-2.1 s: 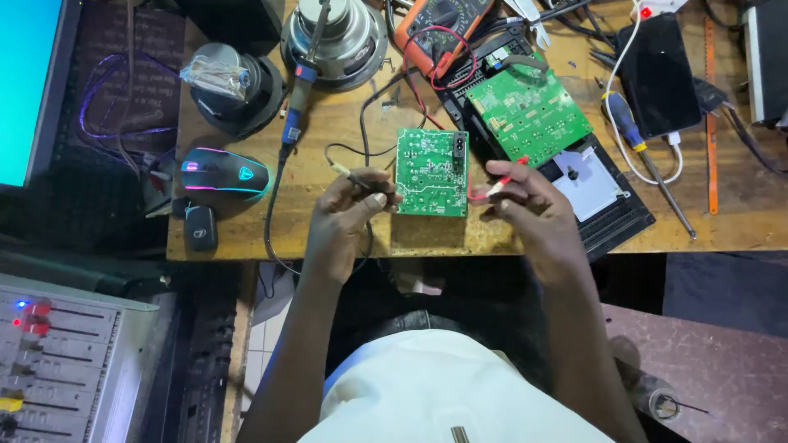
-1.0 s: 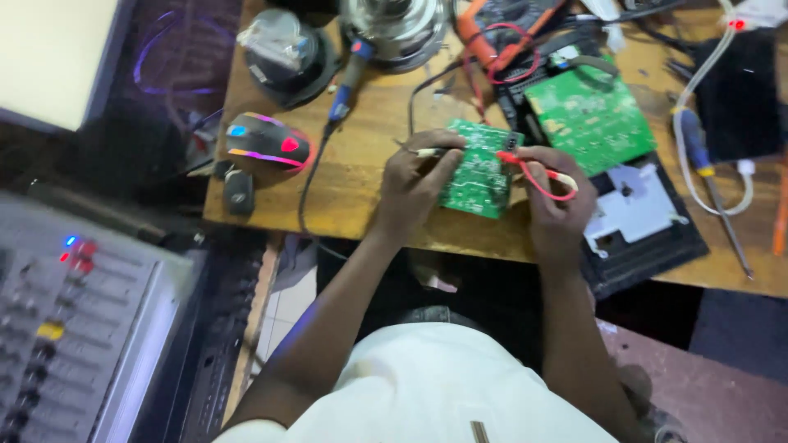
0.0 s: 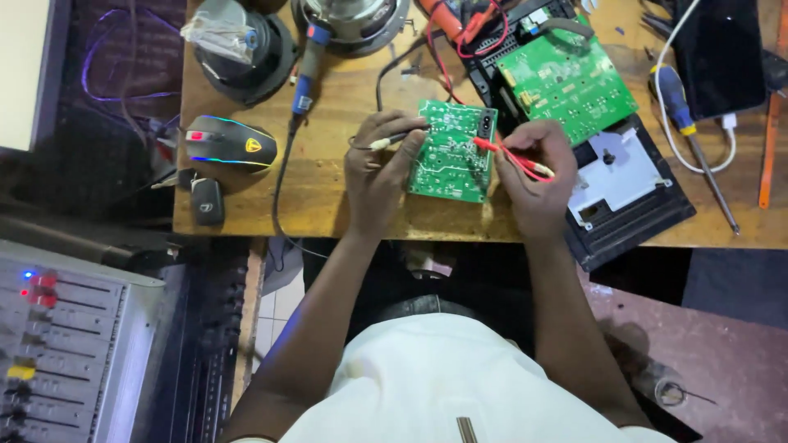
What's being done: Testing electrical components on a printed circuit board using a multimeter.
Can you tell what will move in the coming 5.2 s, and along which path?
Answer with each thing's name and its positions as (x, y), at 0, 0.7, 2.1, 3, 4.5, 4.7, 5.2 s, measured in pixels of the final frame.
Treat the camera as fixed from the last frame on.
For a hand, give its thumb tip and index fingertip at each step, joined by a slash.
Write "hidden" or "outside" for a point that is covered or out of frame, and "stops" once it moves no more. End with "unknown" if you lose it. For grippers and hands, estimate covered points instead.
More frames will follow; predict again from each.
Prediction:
black multimeter probe: (394, 139) (415, 141) (420, 141) (420, 141) (379, 135) (403, 147) (432, 138)
red multimeter probe: (511, 156) (506, 140) (500, 139) (499, 137) (518, 145) (510, 141) (496, 153)
left hand: (427, 133)/(425, 122) (442, 141)/(438, 129) (445, 137)/(445, 121) (444, 139)/(445, 122) (402, 122)/(409, 118) (435, 142)/(431, 126) (459, 133)/(459, 120)
right hand: (499, 145)/(512, 137) (503, 135)/(498, 129) (494, 135)/(490, 129) (496, 136)/(492, 125) (522, 135)/(513, 129) (501, 138)/(506, 126) (487, 146)/(481, 138)

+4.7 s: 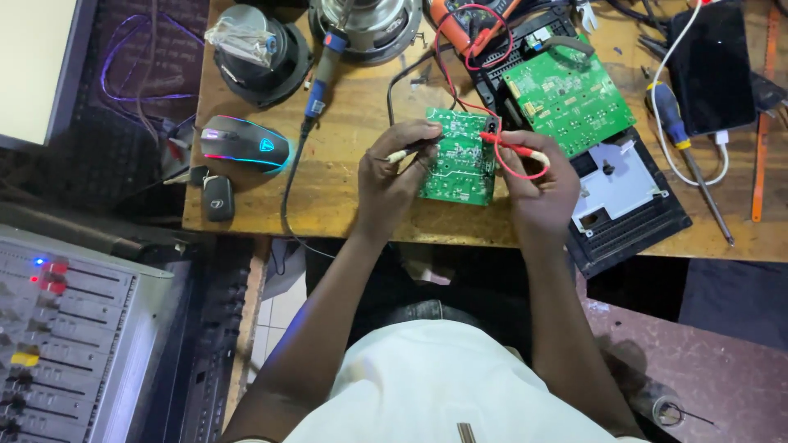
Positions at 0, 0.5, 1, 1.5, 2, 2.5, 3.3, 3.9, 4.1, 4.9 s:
black multimeter probe: (410, 150) (438, 143) (435, 143) (440, 148) (440, 151) (444, 152) (443, 150) (429, 153) stops
red multimeter probe: (512, 148) (499, 158) (509, 157) (510, 155) (516, 107) (514, 105) (517, 105) (532, 173) (523, 167) (521, 168)
left hand: (441, 146)/(438, 131) (464, 139)/(464, 126) (463, 142)/(462, 136) (466, 146)/(466, 140) (466, 151)/(468, 143) (468, 153)/(470, 145) (469, 153)/(470, 146) (462, 156)/(458, 155) stops
right hand: (503, 145)/(508, 134) (491, 151)/(485, 144) (505, 151)/(497, 149) (507, 151)/(498, 145) (509, 95)/(502, 108) (504, 90)/(506, 104) (511, 93)/(506, 105) (534, 160)/(522, 167) (522, 151)/(507, 162) (513, 160)/(506, 165)

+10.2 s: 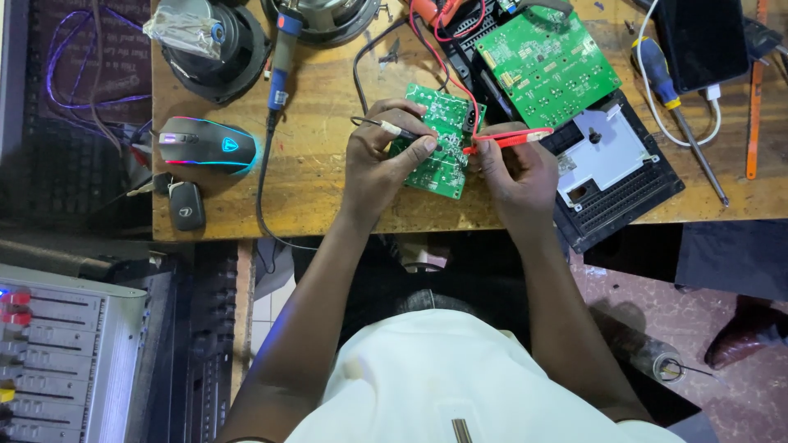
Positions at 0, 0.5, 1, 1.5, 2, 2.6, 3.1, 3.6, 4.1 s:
black multimeter probe: (405, 134) (405, 134) (404, 133) (405, 134) (405, 133) (405, 133) (411, 137) (416, 141) (419, 143)
red multimeter probe: (502, 143) (502, 143) (503, 144) (503, 145) (503, 144) (513, 139) stops
left hand: (440, 138)/(434, 135) (439, 138)/(433, 137) (439, 138)/(433, 135) (439, 139)/(433, 136) (439, 139)/(434, 136) (440, 138)/(434, 135) (444, 138)/(441, 131) (447, 142)/(448, 137) (449, 144)/(450, 137)
right hand: (481, 137)/(475, 138) (484, 138)/(479, 136) (480, 138)/(476, 139) (481, 136)/(478, 137) (483, 138)/(480, 137) (494, 136)/(488, 136) (502, 134)/(499, 135) (502, 132)/(501, 132) (502, 130)/(502, 129)

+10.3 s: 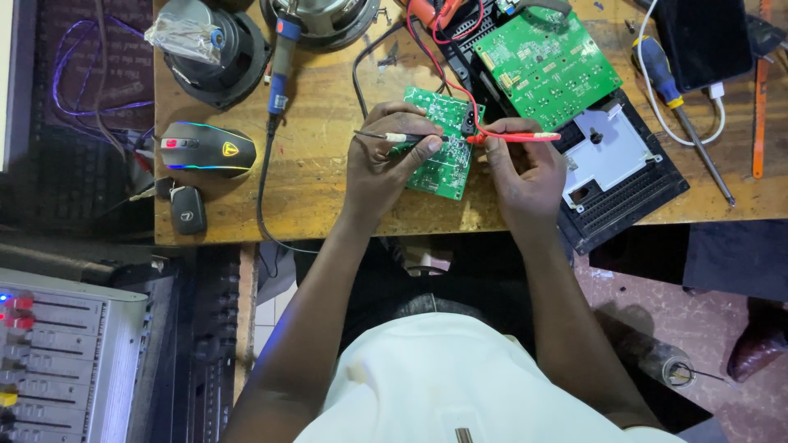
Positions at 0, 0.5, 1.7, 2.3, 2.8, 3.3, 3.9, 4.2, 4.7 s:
red multimeter probe: (511, 138) (511, 137) (514, 152) (517, 150) (514, 144) (515, 145) (517, 153) (515, 156) (509, 154)
right hand: (491, 132)/(492, 132) (490, 133)/(489, 133) (504, 142)/(505, 134) (527, 127)/(499, 140) (522, 122)/(496, 135) (530, 124)/(506, 136) (521, 125)/(500, 140) (517, 132)/(494, 146) (515, 132)/(496, 141)

